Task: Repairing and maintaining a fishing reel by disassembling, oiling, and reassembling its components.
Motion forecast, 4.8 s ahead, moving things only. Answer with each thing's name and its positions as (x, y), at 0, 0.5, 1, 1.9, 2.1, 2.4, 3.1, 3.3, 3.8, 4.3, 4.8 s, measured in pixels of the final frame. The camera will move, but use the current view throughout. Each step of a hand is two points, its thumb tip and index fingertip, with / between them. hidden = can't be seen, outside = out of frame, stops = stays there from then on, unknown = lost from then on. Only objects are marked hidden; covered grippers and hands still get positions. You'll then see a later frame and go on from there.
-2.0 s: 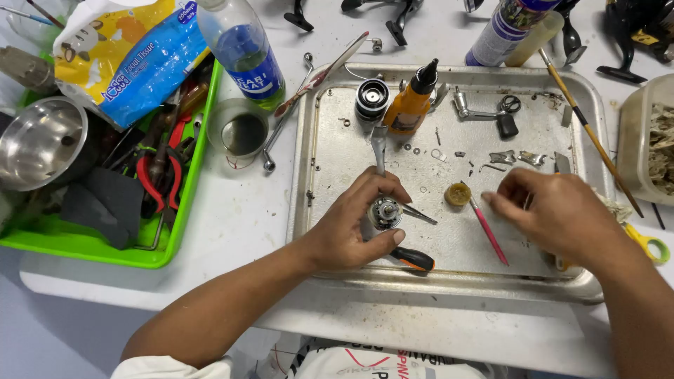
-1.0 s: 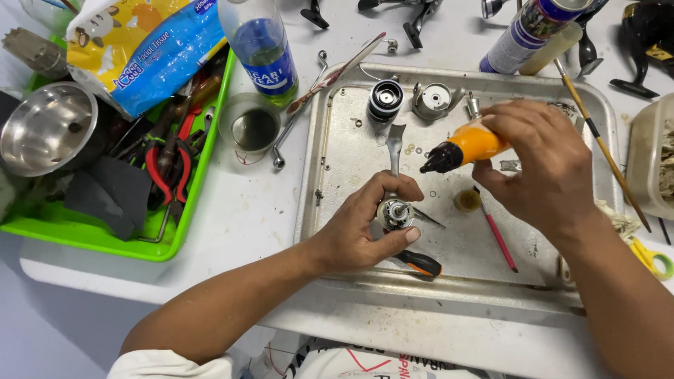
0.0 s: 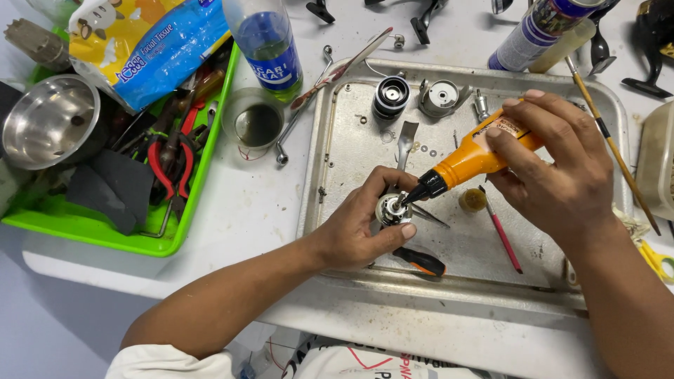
right hand: (492, 147)/(495, 134) (494, 151)/(494, 132) (494, 139)/(497, 131) (492, 141)/(497, 131) (492, 143)/(497, 132) (492, 143)/(497, 130) (495, 141)/(510, 123) (489, 157)/(508, 124) (491, 152)/(498, 129) stops

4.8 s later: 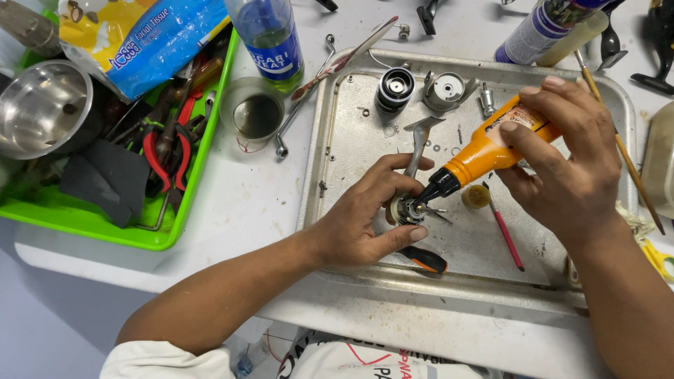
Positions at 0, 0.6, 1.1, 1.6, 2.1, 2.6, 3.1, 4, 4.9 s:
silver fishing reel body: (406, 207) (406, 199) (410, 194) (409, 194) (415, 197) (412, 205) (410, 205) (407, 207) (420, 204)
orange oil bottle with black nozzle: (489, 148) (495, 123) (453, 142) stops
left hand: (421, 232)/(425, 193) (425, 222)/(423, 186) (425, 218)/(431, 185) (417, 217)/(431, 186) (427, 223)/(434, 187) (429, 230)/(432, 187) (427, 228)/(429, 194) (422, 228)/(423, 193) (429, 234)/(433, 216)
right hand: (495, 141)/(509, 124) (482, 149)/(502, 113) (443, 169)/(452, 143) (444, 177)/(472, 125) (475, 205)/(502, 151) (439, 208)/(440, 198) (437, 209)/(440, 198) (426, 216)/(451, 209) (441, 228)/(441, 220)

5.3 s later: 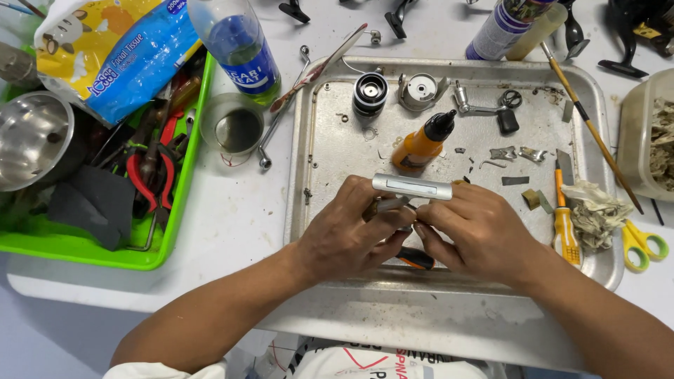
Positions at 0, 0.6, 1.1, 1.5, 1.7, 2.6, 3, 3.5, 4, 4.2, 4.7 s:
silver fishing reel body: (395, 204) (393, 204) (398, 218) (398, 220) (398, 219) (399, 220) (399, 220) (399, 221) (400, 221) (395, 220) (375, 209)
left hand: (406, 229)/(410, 218) (406, 230)/(415, 218) (406, 230)/(412, 212) (407, 233)/(413, 213) (407, 231)/(412, 212) (405, 231)/(410, 209) (406, 230)/(413, 209) (405, 231)/(412, 211) (408, 237)/(414, 219) (407, 236)/(409, 208) (379, 211)/(389, 202)
right hand: (417, 226)/(417, 218) (417, 224)/(421, 224) (416, 227)/(420, 220) (417, 231)/(419, 223) (414, 233)/(420, 220) (417, 231)/(422, 223) (418, 228)/(426, 225) (415, 231)/(427, 224) (418, 226)/(427, 229) (431, 237)/(432, 226) (398, 216)/(397, 227)

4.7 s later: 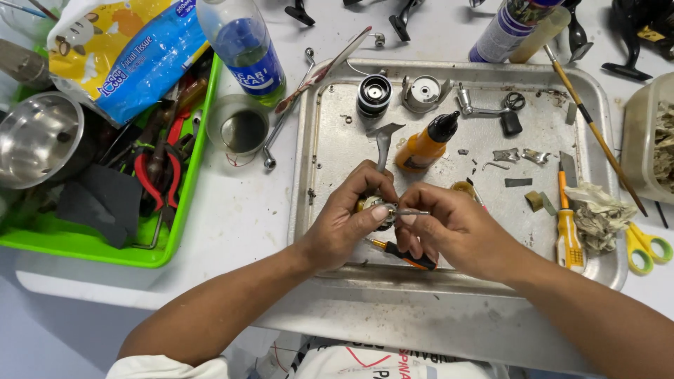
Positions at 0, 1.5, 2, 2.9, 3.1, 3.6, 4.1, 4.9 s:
silver fishing reel body: (378, 208) (376, 207) (379, 213) (365, 204) (384, 212) (406, 239) (385, 232) (364, 190)
crumpled dirty tissue: (599, 213) (597, 220) (600, 212) (597, 219) (598, 225) (416, 244) (475, 231) hidden
left hand: (383, 210)/(393, 201) (355, 186)/(390, 191) (358, 201)/(390, 197) (346, 177)/(378, 192) (392, 218)/(407, 218) (417, 250)/(425, 251) (384, 221)/(408, 227) (354, 196)/(378, 164)
right hand: (401, 215)/(401, 226) (599, 214)/(607, 199) (605, 206)/(609, 205) (615, 211)/(614, 206) (610, 228)/(613, 210) (436, 253)/(418, 238) (493, 245)/(488, 231) (514, 187)/(520, 177)

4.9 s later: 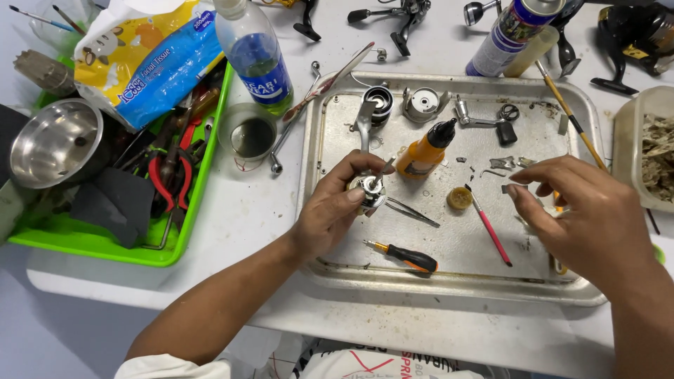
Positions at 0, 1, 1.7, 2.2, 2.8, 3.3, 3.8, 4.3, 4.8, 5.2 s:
silver fishing reel body: (369, 189) (316, 140) (308, 146) (304, 135) (321, 136) (318, 139) (325, 147) (352, 177) (392, 197) (397, 202)
metal tweezers: (413, 213) (413, 213) (396, 202) hidden hidden hidden hidden (412, 208) (428, 212) (429, 210)
left hand: (360, 195)/(383, 166) (293, 123)/(318, 113) (285, 123)/(291, 104) (281, 124)/(280, 94) (302, 136)/(297, 97) (318, 149)/(296, 96) (322, 158)/(303, 100) (363, 195)/(342, 135) (397, 222)/(387, 165) (405, 233)/(392, 170)
right hand: (510, 189)/(516, 180) (435, 213)/(442, 204) (389, 223)/(401, 218) (342, 127)/(346, 118) (335, 145)/(338, 123) (321, 142)/(314, 123) (360, 212)/(370, 206) (431, 217)/(416, 208) (438, 216)/(437, 210) (428, 210)/(437, 202)

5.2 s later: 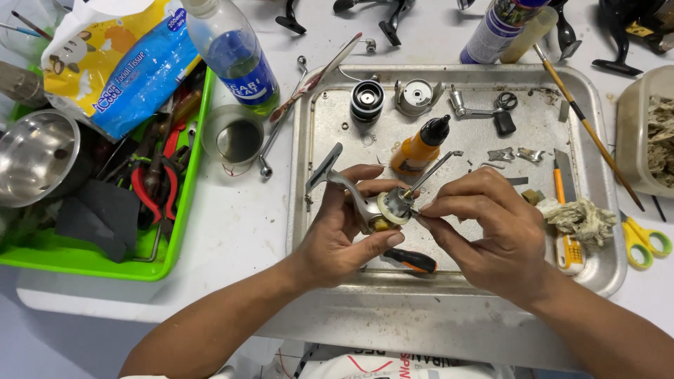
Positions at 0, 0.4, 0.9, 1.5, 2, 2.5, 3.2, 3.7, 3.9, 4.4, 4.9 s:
silver fishing reel body: (386, 207) (389, 207) (383, 200) (361, 176) stops
metal tweezers: (419, 216) (417, 213) (414, 211) (399, 207) stops
black and orange screwdriver: (409, 259) (409, 259) (409, 259) (390, 243) (383, 242) (378, 241) (378, 240) (379, 239) (384, 240) (392, 234) (392, 226)
left hand: (397, 238)/(380, 174) (397, 240)/(382, 178) (392, 224)/(376, 162) (370, 192)/(350, 142) (369, 194)/(354, 141) (366, 192)/(353, 139) (365, 192)/(353, 139) (363, 191)/(351, 136) (362, 189)/(352, 137) (364, 195)/(353, 137) (365, 195)/(354, 137)
right hand: (419, 214)/(428, 207) (412, 213)/(423, 205) (409, 208)/(419, 200) (401, 264)/(413, 264) (394, 268)/(403, 271) (387, 267)/(396, 268) (382, 273)/(398, 271) (384, 269)/(400, 269) (393, 256)/(395, 256) (406, 256)/(412, 253) (402, 272)/(415, 274)

